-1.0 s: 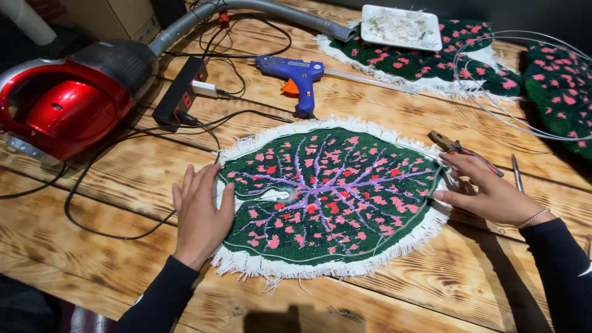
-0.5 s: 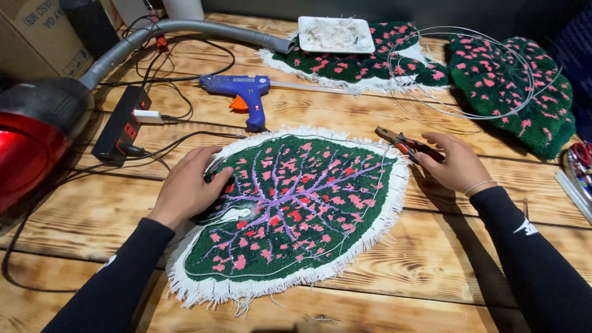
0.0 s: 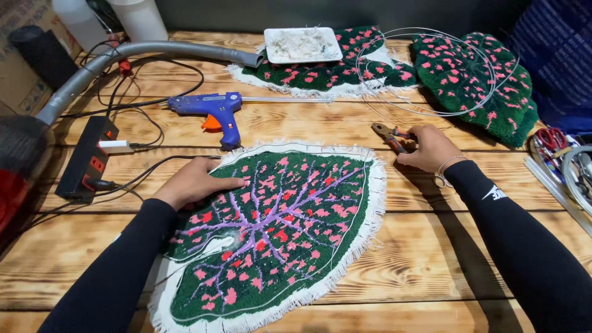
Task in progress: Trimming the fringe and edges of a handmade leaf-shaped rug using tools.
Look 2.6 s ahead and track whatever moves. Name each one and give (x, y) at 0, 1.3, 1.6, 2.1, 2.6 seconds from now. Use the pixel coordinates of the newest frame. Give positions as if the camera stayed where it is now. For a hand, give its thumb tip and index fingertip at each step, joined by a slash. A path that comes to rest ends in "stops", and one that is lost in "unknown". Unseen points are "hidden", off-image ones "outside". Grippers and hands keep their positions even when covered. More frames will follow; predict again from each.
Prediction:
green leaf-shaped rug with purple veins and white fringe: (273, 227) (319, 194) stops
pliers with red and black handles: (396, 139) (472, 160) (478, 171) stops
thin wire bent into a leaf outline: (340, 245) (380, 191) stops
left hand: (242, 184)/(228, 180) (246, 162)/(253, 180) (252, 166)/(252, 173) stops
right hand: (399, 158)/(412, 143) (449, 171)/(468, 150) (376, 175)/(382, 174) (379, 185)/(385, 175) (379, 187)/(378, 164)

